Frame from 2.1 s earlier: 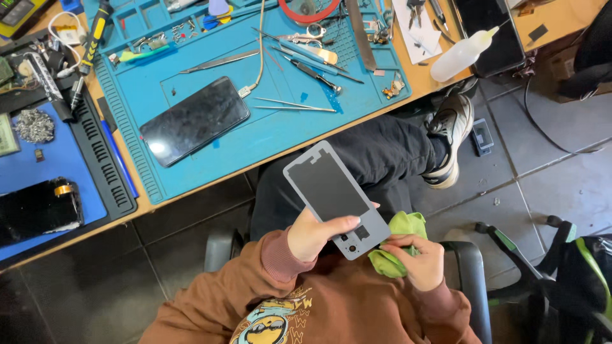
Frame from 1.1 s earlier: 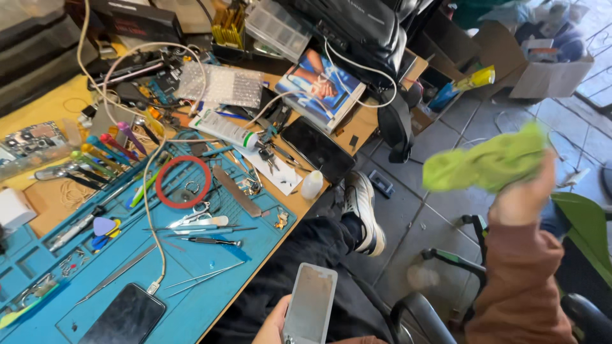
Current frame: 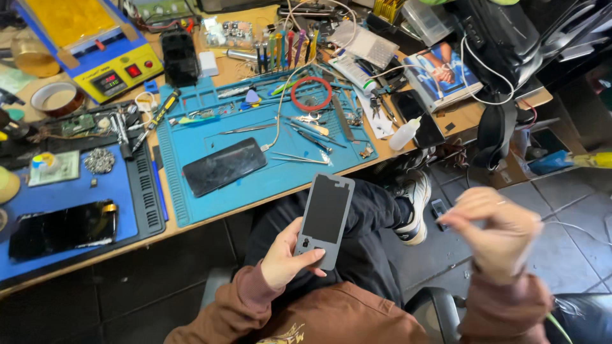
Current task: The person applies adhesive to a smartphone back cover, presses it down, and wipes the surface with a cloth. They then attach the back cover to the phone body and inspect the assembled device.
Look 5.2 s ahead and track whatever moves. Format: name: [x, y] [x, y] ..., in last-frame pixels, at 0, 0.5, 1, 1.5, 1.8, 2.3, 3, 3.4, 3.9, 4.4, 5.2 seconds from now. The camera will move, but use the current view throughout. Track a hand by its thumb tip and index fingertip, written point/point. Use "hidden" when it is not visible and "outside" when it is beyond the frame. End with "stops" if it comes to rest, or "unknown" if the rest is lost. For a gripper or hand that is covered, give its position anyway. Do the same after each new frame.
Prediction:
yellow phone back cover with grey inner side: [325, 222] [321, 270] [284, 297] [306, 306] [302, 300] [284, 252] [275, 228] [275, 225] [282, 250] [298, 263] [282, 253]
left hand: [324, 258]/[323, 230] [268, 280]/[291, 270] [256, 320]/[263, 309] [284, 307]/[285, 302] [275, 285]/[281, 275] [253, 248]/[242, 235] [244, 229]/[242, 215] [257, 234]/[251, 230] [259, 227]/[262, 240] [226, 230]/[238, 231] [241, 254]/[249, 238]
right hand: [449, 220]/[457, 227] [360, 243]/[357, 240] [339, 259]/[333, 251] [313, 332]/[289, 291] [335, 292]/[296, 307] [310, 232]/[279, 261] [303, 215]/[272, 237] [302, 213]/[270, 231] [298, 233]/[275, 263] [315, 242]/[289, 271] [299, 282]/[293, 256]

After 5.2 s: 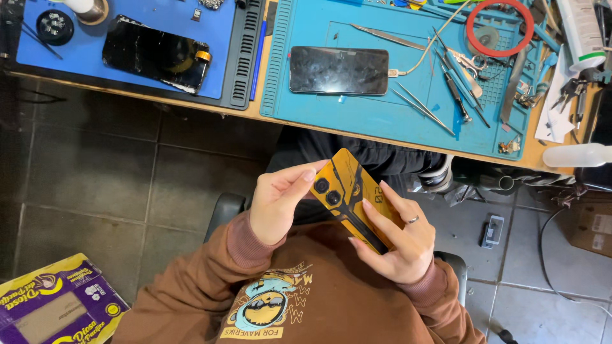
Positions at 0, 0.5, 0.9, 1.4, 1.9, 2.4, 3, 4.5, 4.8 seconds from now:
yellow phone back cover with grey inner side: [358, 202] [359, 203] [393, 226] [396, 246] [395, 255] [340, 163] [310, 174] [489, 107] [445, 123]
black smartphone body with open back: [338, 71] [338, 71] [338, 71] [338, 71] [338, 71] [338, 71] [338, 71] [341, 70] [341, 45]
left hand: [318, 179]/[332, 165] [313, 179]/[334, 169] [306, 169]/[295, 152] [314, 182]/[281, 149] [302, 178]/[278, 159] [347, 182]/[356, 159] [315, 174]/[322, 167] [348, 108]/[358, 53] [350, 72]/[345, 27]
right hand: [355, 237]/[366, 211] [370, 245]/[376, 214] [437, 232]/[364, 240] [419, 282]/[428, 242] [486, 261]/[371, 251] [337, 207]/[363, 164] [389, 113]/[385, 123] [472, 140]/[508, 106] [444, 158]/[471, 119]

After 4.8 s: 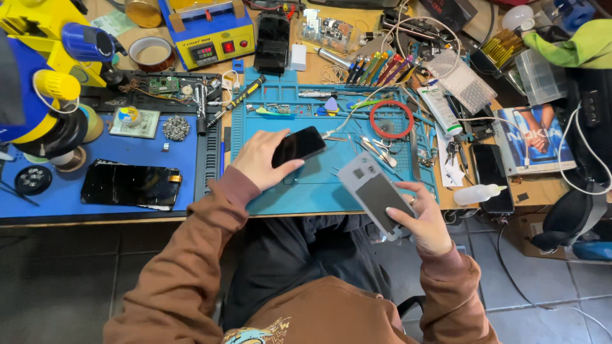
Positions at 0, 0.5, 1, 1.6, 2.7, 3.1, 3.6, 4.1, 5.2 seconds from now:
yellow phone back cover with grey inner side: [377, 195] [316, 184] [302, 173] stops
black smartphone body with open back: [290, 150] [290, 138] [301, 165] [326, 180] [334, 192] [313, 195] [308, 205] [306, 201] [240, 191]
white charging cable: [363, 100] [363, 100] [385, 94] [396, 102] [377, 105] [378, 95] [387, 86] [392, 92] [383, 105]
left hand: [300, 168]/[289, 137] [292, 122]/[309, 136] [310, 149]/[321, 168] [330, 205]/[322, 177] [353, 227]/[344, 186] [338, 209]/[334, 204] [324, 207]/[330, 213] [323, 201]/[328, 205] [228, 171]/[264, 186]
right hand: [386, 219]/[395, 187] [332, 176]/[332, 161] [351, 150]/[334, 127] [349, 167]/[340, 171] [341, 181]/[334, 182] [354, 164]/[345, 152] [346, 174]/[353, 176] [351, 168]/[361, 168] [349, 198]/[349, 197]

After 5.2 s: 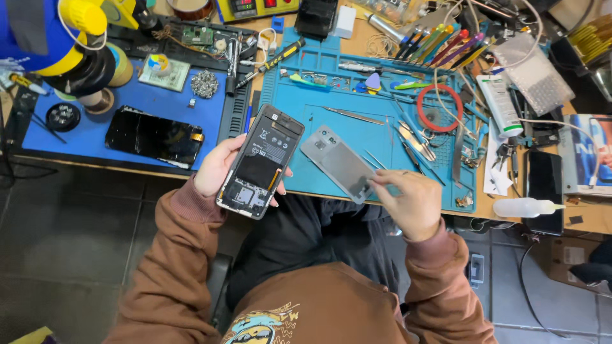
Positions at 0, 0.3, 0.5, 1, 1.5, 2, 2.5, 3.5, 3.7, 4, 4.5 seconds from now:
yellow phone back cover with grey inner side: [340, 163] [340, 163] [340, 163] [340, 163] [340, 163] [336, 159] [334, 148] [300, 152] [301, 153] [302, 153] [305, 160]
black smartphone body with open back: [260, 161] [267, 175] [272, 178] [296, 192] [289, 160] [284, 154] [293, 148] [299, 157] [299, 158] [302, 157] [305, 162]
left hand: [250, 138]/[286, 160] [265, 156]/[292, 180] [273, 161]/[291, 184] [275, 136]/[307, 197] [262, 134]/[290, 133] [246, 125]/[279, 122] [260, 134]/[290, 128] [288, 146]/[295, 132] [289, 146]/[297, 132] [288, 148]/[300, 138] [292, 160]/[305, 151]
right hand: [375, 187]/[375, 186] [322, 197]/[330, 150] [329, 195]/[349, 145] [321, 213]/[326, 162] [320, 194]/[344, 159] [346, 191]/[356, 167] [355, 176]/[354, 163] [324, 177]/[330, 157] [323, 178]/[333, 156] [322, 178]/[332, 159] [333, 171]/[342, 154]

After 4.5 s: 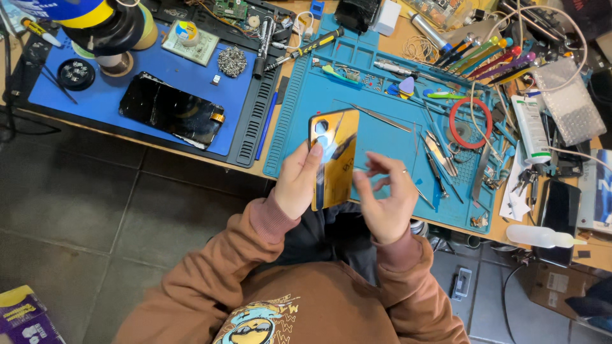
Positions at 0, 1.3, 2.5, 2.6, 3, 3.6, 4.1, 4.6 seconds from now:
yellow phone back cover with grey inner side: [333, 160] [368, 230] [356, 282] [357, 282] [357, 282] [357, 252] [383, 227] [383, 217]
black smartphone body with open back: [329, 161] [357, 234] [346, 292] [346, 292] [347, 292] [346, 260] [368, 233] [369, 221]
left hand: [316, 157]/[329, 149] [341, 220]/[341, 244] [335, 256]/[348, 235] [335, 260]/[348, 235] [330, 285]/[340, 247] [328, 262]/[328, 229] [342, 272]/[345, 215] [339, 274]/[341, 217]
right hand: [359, 176]/[372, 159] [397, 206]/[392, 200] [367, 259]/[363, 238] [366, 266]/[366, 236] [365, 296]/[364, 260] [365, 277]/[360, 235] [381, 273]/[380, 213] [362, 284]/[398, 210]

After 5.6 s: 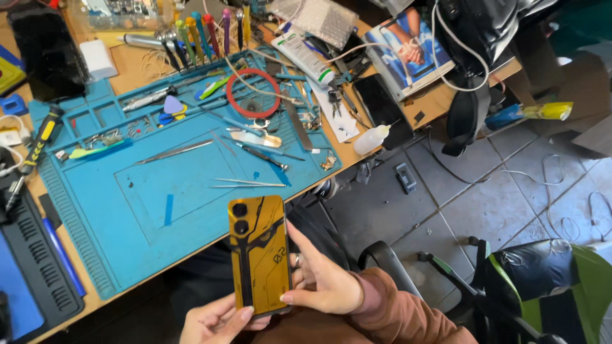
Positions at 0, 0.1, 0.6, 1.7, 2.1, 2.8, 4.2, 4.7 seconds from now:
yellow phone back cover with grey inner side: [260, 255] [267, 250] [253, 264] [216, 285] [168, 287] [153, 294] [216, 210] [211, 203]
black smartphone body with open back: [260, 255] [267, 250] [253, 264] [215, 287] [172, 297] [158, 315] [147, 274] [147, 272]
left hand: [253, 314]/[260, 292] [262, 313]/[268, 289] [258, 336]/[260, 306] [175, 328]/[212, 292] [127, 305]/[172, 262] [140, 321]/[173, 268] [107, 289]/[153, 240] [107, 286]/[145, 239]
right hand: [286, 300]/[289, 227] [289, 299]/[293, 223] [281, 318]/[277, 236] [253, 316]/[233, 251] [224, 302]/[205, 267] [194, 334]/[173, 298] [253, 233]/[237, 226] [261, 226]/[246, 207]

